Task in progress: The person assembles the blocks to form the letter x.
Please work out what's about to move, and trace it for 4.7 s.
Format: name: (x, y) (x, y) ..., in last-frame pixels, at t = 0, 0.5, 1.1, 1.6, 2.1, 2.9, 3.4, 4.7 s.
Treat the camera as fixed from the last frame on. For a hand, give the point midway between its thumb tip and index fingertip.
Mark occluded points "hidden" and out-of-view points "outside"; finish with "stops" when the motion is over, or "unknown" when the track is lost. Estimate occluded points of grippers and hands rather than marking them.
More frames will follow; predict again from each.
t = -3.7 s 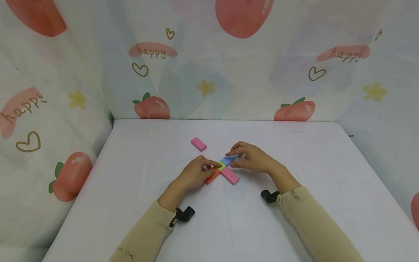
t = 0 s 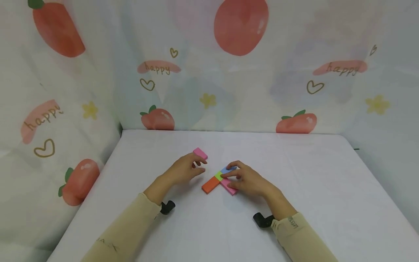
pink rectangular block: (200, 154) (200, 154) (200, 155) (200, 155) (200, 155) (200, 155) (203, 158) (211, 167)
left hand: (213, 167) (207, 157) (209, 156) (210, 156) (210, 157) (210, 157) (213, 159) (221, 168)

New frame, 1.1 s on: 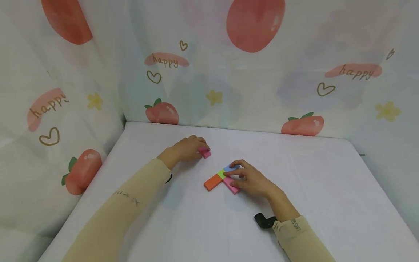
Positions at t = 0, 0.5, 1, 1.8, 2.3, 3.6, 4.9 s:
pink rectangular block: (204, 152) (205, 152) (204, 152) (205, 152) (207, 155) (215, 165) (217, 167)
left hand: (213, 153) (214, 154) (214, 155) (214, 155) (217, 157) (225, 166) (228, 169)

